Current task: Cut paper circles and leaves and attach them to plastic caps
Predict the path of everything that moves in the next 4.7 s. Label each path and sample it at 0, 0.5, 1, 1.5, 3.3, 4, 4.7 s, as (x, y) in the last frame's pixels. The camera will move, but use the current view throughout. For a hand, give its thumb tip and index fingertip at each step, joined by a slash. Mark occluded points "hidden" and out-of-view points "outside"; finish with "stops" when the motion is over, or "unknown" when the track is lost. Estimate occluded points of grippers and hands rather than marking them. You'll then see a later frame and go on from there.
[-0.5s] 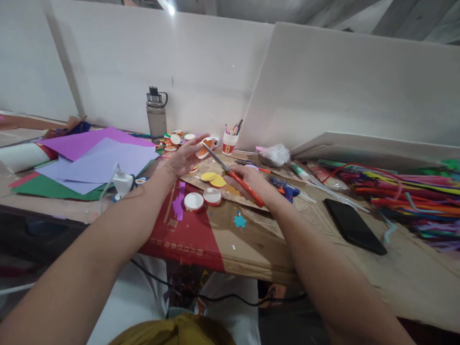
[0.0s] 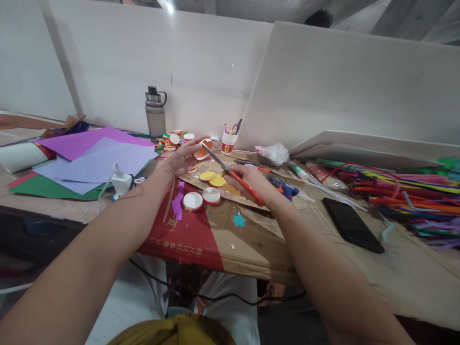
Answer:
red and yellow handled scissors: (229, 172) (230, 172) (230, 172) (234, 167) (233, 171) (233, 170) (237, 165)
white cap with orange paper circle: (203, 149) (204, 151) (204, 151) (200, 154) (200, 160) (199, 161) (212, 158)
left hand: (203, 145)/(209, 137) (204, 146)/(210, 140) (203, 144)/(210, 142) (199, 136)/(205, 145) (204, 145)/(205, 152) (204, 145)/(205, 154) (209, 144)/(215, 149)
right hand: (225, 177)/(228, 184) (225, 177)/(228, 184) (225, 178)/(227, 183) (232, 171)/(226, 162) (240, 175)/(234, 167) (241, 175)/(232, 167) (224, 168)/(230, 171)

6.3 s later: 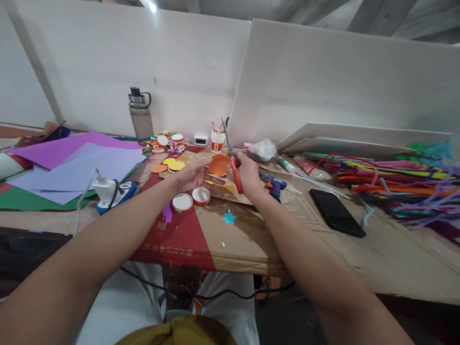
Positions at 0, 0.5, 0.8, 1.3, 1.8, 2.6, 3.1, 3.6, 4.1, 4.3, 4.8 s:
red and yellow handled scissors: (231, 157) (222, 160) (226, 157) (216, 170) (212, 175) stops
white cap with orange paper circle: (218, 166) (209, 169) (198, 161) (192, 156) stops
left hand: (213, 159)/(222, 166) (205, 156)/(220, 161) (194, 144)/(209, 150) (185, 139)/(199, 145) (184, 137)/(202, 146) (189, 140)/(203, 146) (187, 138)/(203, 144) (185, 138)/(202, 143) stops
right hand: (228, 168)/(224, 155) (220, 168)/(216, 156) (221, 169)/(217, 157) (209, 177)/(216, 182) (204, 182)/(211, 190) (204, 182)/(213, 192) (204, 183)/(213, 192) (203, 182)/(212, 193) (204, 182)/(211, 189) stops

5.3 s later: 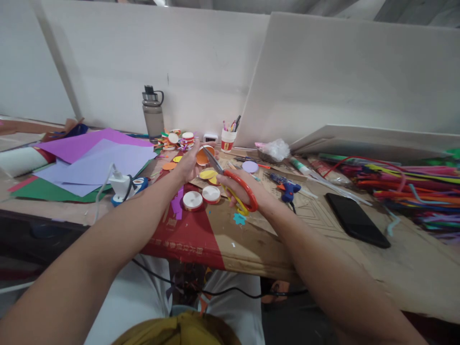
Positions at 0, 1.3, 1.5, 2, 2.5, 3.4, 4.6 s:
red and yellow handled scissors: (223, 172) (223, 173) (223, 174) (222, 174) (226, 170) (226, 170) (234, 169)
left hand: (197, 135)/(215, 143) (203, 139)/(215, 146) (202, 139)/(215, 145) (197, 135)/(212, 141) (195, 132)/(212, 139) (198, 133)/(214, 142) (203, 143)/(209, 149)
right hand: (215, 177)/(222, 187) (217, 180)/(220, 187) (217, 180)/(219, 186) (212, 181)/(220, 186) (218, 170)/(221, 182) (219, 171)/(223, 184) (233, 176)/(226, 164)

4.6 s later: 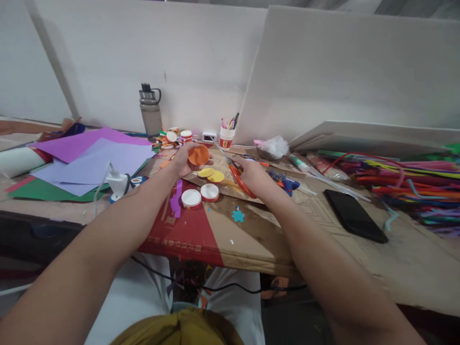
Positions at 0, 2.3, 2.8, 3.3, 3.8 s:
left hand: (201, 141)/(207, 147) (207, 152)/(205, 150) unknown

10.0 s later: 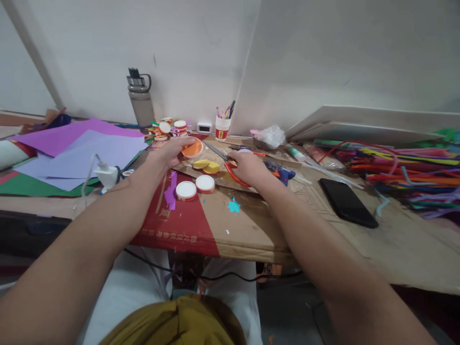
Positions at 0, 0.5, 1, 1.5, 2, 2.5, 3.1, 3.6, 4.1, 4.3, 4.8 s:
red and yellow handled scissors: (228, 159) (226, 157) (227, 149) (243, 135) (237, 138) (237, 134) (241, 137) (229, 159) (229, 170) (227, 173) (226, 179)
white cap with orange paper circle: (192, 148) (197, 148) (198, 144) (213, 146) (211, 151) (211, 152) (213, 153) (195, 143) (192, 144) (191, 145) (194, 148)
left hand: (195, 141)/(196, 141) (200, 142)/(199, 139) (201, 136)/(199, 134) (215, 139)/(211, 137) (218, 142)/(213, 146) (217, 144)/(213, 146) (219, 150)/(218, 148) (195, 139)/(194, 136) (191, 140)/(191, 138) (191, 142)/(191, 139) (196, 145)/(195, 144)
right hand: (233, 166)/(227, 158) (222, 164)/(222, 162) (220, 157)/(219, 145) (219, 150)/(224, 133) (222, 156)/(221, 136) (221, 153)/(219, 137) (222, 146)/(222, 145) (228, 165)/(232, 158) (230, 176)/(235, 171) (228, 177)/(235, 172) (219, 168)/(220, 157)

